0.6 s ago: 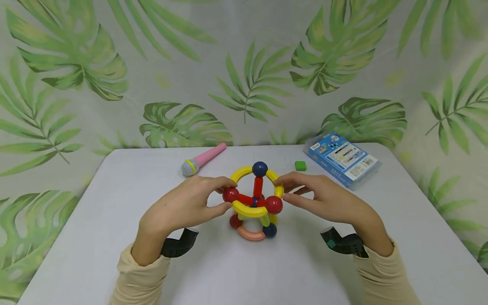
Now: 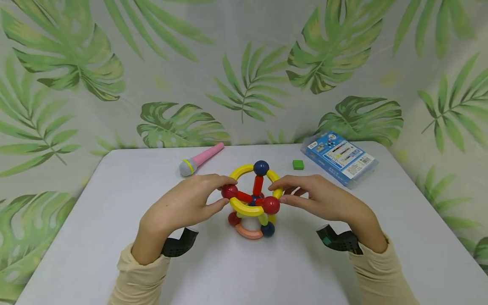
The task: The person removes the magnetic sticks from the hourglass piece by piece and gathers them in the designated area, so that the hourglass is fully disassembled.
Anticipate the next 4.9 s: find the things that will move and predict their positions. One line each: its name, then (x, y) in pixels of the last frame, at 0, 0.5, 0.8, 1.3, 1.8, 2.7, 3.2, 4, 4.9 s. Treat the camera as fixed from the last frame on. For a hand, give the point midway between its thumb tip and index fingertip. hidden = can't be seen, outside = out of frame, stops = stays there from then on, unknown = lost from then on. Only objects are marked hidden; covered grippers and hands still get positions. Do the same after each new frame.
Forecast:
yellow curved magnetic stick: (276, 180) (278, 182) (278, 183) (278, 183) (289, 179) (279, 188) (284, 187) (298, 181) (284, 189)
red magnetic ball: (271, 205) (273, 209) (271, 208) (268, 208) (268, 208) (272, 207) (273, 207) (267, 209) (256, 207)
red magnetic ball: (230, 191) (230, 192) (231, 191) (231, 191) (230, 193) (232, 192) (233, 192) (227, 192) (219, 189)
yellow curved magnetic stick: (246, 209) (248, 212) (246, 211) (242, 210) (243, 208) (246, 207) (247, 208) (242, 209) (231, 207)
left hand: (236, 194) (236, 194) (237, 194) (237, 194) (236, 194) (237, 195) (238, 195) (232, 194) (225, 191)
right hand: (278, 196) (280, 199) (281, 199) (281, 199) (286, 197) (279, 182) (280, 179) (294, 172) (284, 180)

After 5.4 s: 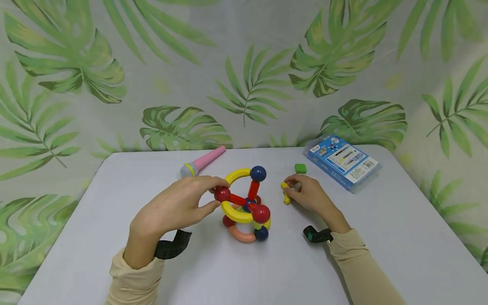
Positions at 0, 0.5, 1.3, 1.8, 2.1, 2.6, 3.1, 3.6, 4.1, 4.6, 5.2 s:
dark blue magnetic ball: (258, 174) (259, 173) (265, 176) (265, 176) (266, 178) (269, 176) (282, 168) (289, 169) (294, 166) (291, 175) (287, 183)
yellow curved magnetic stick: (237, 174) (238, 173) (243, 175) (244, 174) (245, 176) (245, 179) (235, 190) stops
right hand: (287, 186) (292, 174) (267, 178) (268, 178) (269, 180) (271, 177) (283, 171) (290, 171) (296, 167) (294, 175) (289, 183)

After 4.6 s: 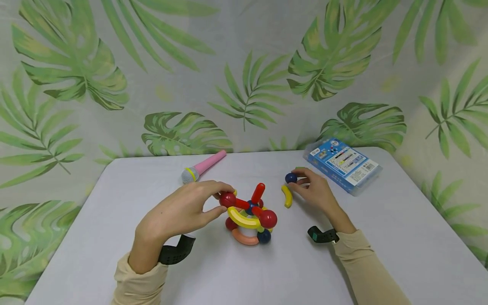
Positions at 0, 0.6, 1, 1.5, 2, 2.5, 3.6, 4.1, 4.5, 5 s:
yellow curved magnetic stick: (288, 196) (288, 196) (288, 202) (302, 225) (296, 229) stops
dark blue magnetic ball: (291, 178) (287, 186) (283, 188) (291, 206) (295, 210) (287, 189) hidden (284, 192) stops
red magnetic ball: (268, 219) (268, 219) (268, 220) (268, 219) (268, 219) (268, 220) (268, 220) (268, 218) (273, 211) (278, 200)
right hand: (294, 178) (289, 186) (286, 187) (292, 206) (297, 211) (290, 188) (268, 213) (262, 223) (267, 214) (273, 203)

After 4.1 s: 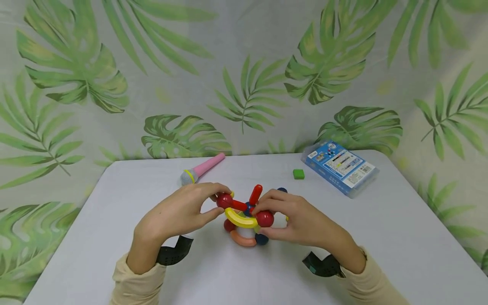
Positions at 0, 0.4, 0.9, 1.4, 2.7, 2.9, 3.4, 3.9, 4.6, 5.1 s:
red magnetic ball: (265, 218) (269, 211) (275, 200) (289, 180) (294, 189) (295, 188) (294, 190) (294, 195) stops
red magnetic ball: (224, 201) (225, 201) (225, 200) (225, 201) (224, 200) (221, 202) (216, 206) (217, 205) (214, 232) (192, 253)
yellow curved magnetic stick: (239, 220) (244, 216) (236, 221) (236, 221) (236, 220) (232, 222) (224, 226) (225, 227) (222, 235) (209, 269)
yellow curved magnetic stick: (232, 194) (232, 195) (232, 195) (232, 195) (231, 194) (229, 196) (223, 198) (225, 197) (218, 211) (176, 271)
red straight magnetic stick: (239, 205) (240, 205) (240, 206) (240, 205) (239, 205) (237, 206) (230, 210) (232, 210) (229, 225) (198, 273)
right hand: (260, 223) (264, 215) (270, 204) (288, 181) (296, 188) (296, 186) (297, 185) (295, 182) (273, 193) (267, 198)

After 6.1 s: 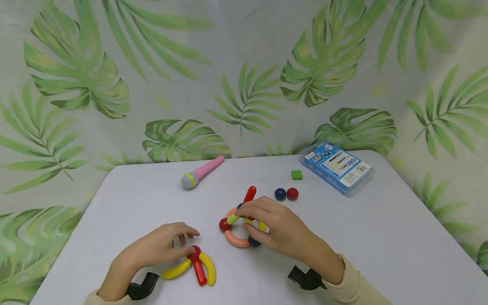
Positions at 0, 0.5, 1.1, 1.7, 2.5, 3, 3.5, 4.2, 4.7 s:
red magnetic ball: (194, 252) (196, 245) (223, 189) (230, 188) (224, 188) (222, 189) (226, 189) stops
yellow curved magnetic stick: (210, 268) (211, 264) (242, 203) (251, 194) (275, 182) (300, 198) (301, 221) (298, 225) (296, 230)
yellow curved magnetic stick: (177, 271) (180, 264) (218, 205) (227, 204) (225, 202) (234, 199) (234, 199) (233, 200) (226, 204)
red straight magnetic stick: (200, 272) (201, 268) (233, 211) (242, 208) (233, 207) (229, 209) (233, 209) stops
left hand: (202, 243) (206, 247) (229, 195) (237, 192) (232, 191) (229, 192) (233, 192) stops
right hand: (243, 221) (253, 211) (255, 204) (260, 200) (281, 188) (304, 198) (304, 218) (301, 218) (270, 199)

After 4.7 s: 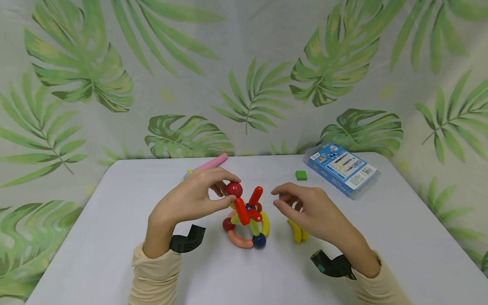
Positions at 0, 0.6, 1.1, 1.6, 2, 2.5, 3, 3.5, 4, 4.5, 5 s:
red magnetic ball: (234, 191) (239, 193) (237, 192) (241, 195) (244, 197) (246, 198) (248, 198) (250, 198) (238, 191) stops
red straight magnetic stick: (242, 211) (248, 214) (253, 205) (263, 197) (266, 196) (268, 196) (270, 196) (271, 196) (294, 184) (293, 189) (295, 203)
left hand: (241, 193) (247, 195) (244, 194) (249, 196) (250, 198) (253, 199) (254, 201) (253, 200) (243, 194) stops
right hand: (277, 201) (252, 218) (259, 210) (271, 198) (274, 197) (278, 196) (279, 194) (283, 193) (303, 183) (300, 184) (303, 195)

